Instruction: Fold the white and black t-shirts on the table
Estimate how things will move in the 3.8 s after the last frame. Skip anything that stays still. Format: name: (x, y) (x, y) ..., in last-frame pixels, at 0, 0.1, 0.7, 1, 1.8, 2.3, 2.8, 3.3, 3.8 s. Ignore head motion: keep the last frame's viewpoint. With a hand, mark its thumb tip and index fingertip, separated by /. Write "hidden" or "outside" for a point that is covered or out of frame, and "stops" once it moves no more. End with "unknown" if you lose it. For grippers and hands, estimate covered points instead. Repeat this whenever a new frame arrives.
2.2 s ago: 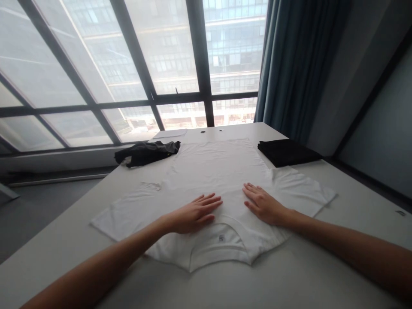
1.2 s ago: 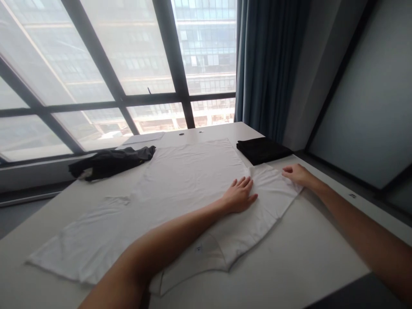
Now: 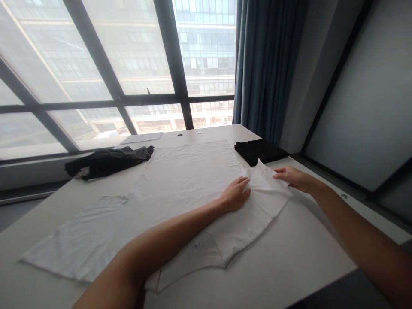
left hand: (250, 190)/(251, 181) (249, 184)/(251, 176) (249, 179)/(250, 177) (246, 181)/(247, 168) (229, 187)/(230, 185) (230, 176)/(230, 170) (224, 178)/(224, 170) (218, 205)/(224, 191) (218, 201)/(221, 202)
right hand: (272, 177)/(266, 175) (269, 175)/(262, 173) (259, 176)/(253, 173) (265, 172)/(260, 169) (249, 187)/(242, 181) (247, 193)/(240, 183) (247, 192)/(240, 184) (257, 179)/(248, 176) (258, 178)/(252, 178)

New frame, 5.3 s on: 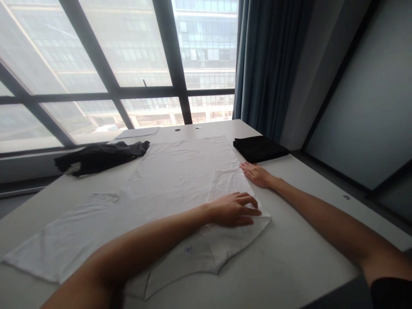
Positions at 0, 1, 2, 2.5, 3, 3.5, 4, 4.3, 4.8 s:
left hand: (253, 224)/(265, 217) (258, 235)/(270, 230) (256, 226)/(264, 206) (212, 216)/(227, 208) (212, 208)/(214, 207) (222, 174)/(225, 170) (231, 179)/(236, 169) (238, 187)/(238, 172) (260, 226)/(264, 205)
right hand: (244, 171)/(238, 166) (242, 171)/(236, 167) (240, 175)/(237, 167) (242, 172)/(237, 167) (241, 175)/(236, 168) (241, 176)/(236, 168) (242, 174)/(235, 165) (238, 182)/(232, 170) (242, 179)/(233, 171)

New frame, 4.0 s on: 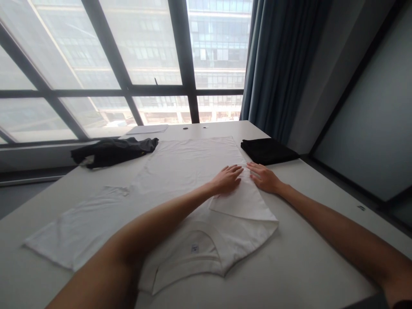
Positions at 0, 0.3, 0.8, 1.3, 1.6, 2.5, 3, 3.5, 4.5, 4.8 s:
white t-shirt: (195, 186) (195, 187) (195, 186) (194, 188) (195, 189) (197, 193) (193, 193) (185, 196) (198, 191) (198, 192)
left hand: (239, 180)/(244, 171) (245, 189)/(246, 174) (269, 230)/(274, 210) (277, 267)/(287, 226) (278, 282)/(288, 241) (91, 205)/(89, 194) (50, 242)/(27, 245) (60, 202)/(66, 207) (128, 221)/(136, 201) (128, 219)/(139, 203)
right hand: (250, 176)/(243, 166) (245, 183)/(239, 171) (250, 181)/(240, 172) (247, 181)/(239, 173) (247, 181)/(240, 174) (224, 179)/(218, 170) (168, 188)/(164, 183) (118, 189)/(119, 196) (147, 201)/(146, 189) (148, 197)/(148, 186)

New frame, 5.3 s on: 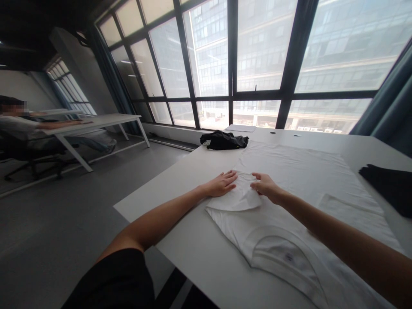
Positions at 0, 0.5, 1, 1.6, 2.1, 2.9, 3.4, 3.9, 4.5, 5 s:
left hand: (236, 185)/(239, 177) (238, 182)/(244, 175) (241, 190)/(247, 181) (239, 188)/(242, 178) (239, 183)/(240, 173) (259, 184)/(261, 174) (251, 171)/(248, 172) (256, 176)/(256, 175) (253, 181)/(251, 171) (250, 176)/(247, 169)
right hand: (251, 187)/(251, 174) (256, 191)/(252, 178) (258, 187)/(254, 174) (250, 193)/(248, 182) (250, 192)/(248, 183) (312, 185)/(308, 176) (320, 208)/(317, 198) stops

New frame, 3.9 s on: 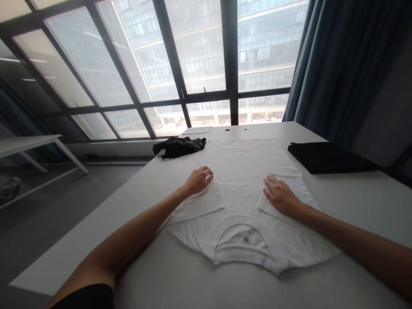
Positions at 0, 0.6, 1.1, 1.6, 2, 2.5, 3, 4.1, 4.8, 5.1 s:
left hand: (212, 177)/(213, 175) (211, 182)/(209, 172) (208, 178)/(205, 171) (202, 177)/(200, 170) (208, 182)/(209, 173) (216, 188)/(217, 176) (216, 188)/(216, 177) unknown

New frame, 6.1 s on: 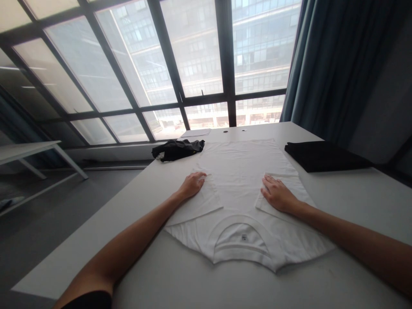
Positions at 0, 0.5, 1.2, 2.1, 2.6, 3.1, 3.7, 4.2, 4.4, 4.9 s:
right hand: (263, 188)/(262, 180) (263, 188)/(262, 180) (263, 189)/(262, 180) (263, 188)/(262, 180) (262, 187)/(261, 179) (280, 174)/(284, 168) (277, 172)/(278, 158) (272, 180)/(272, 173) stops

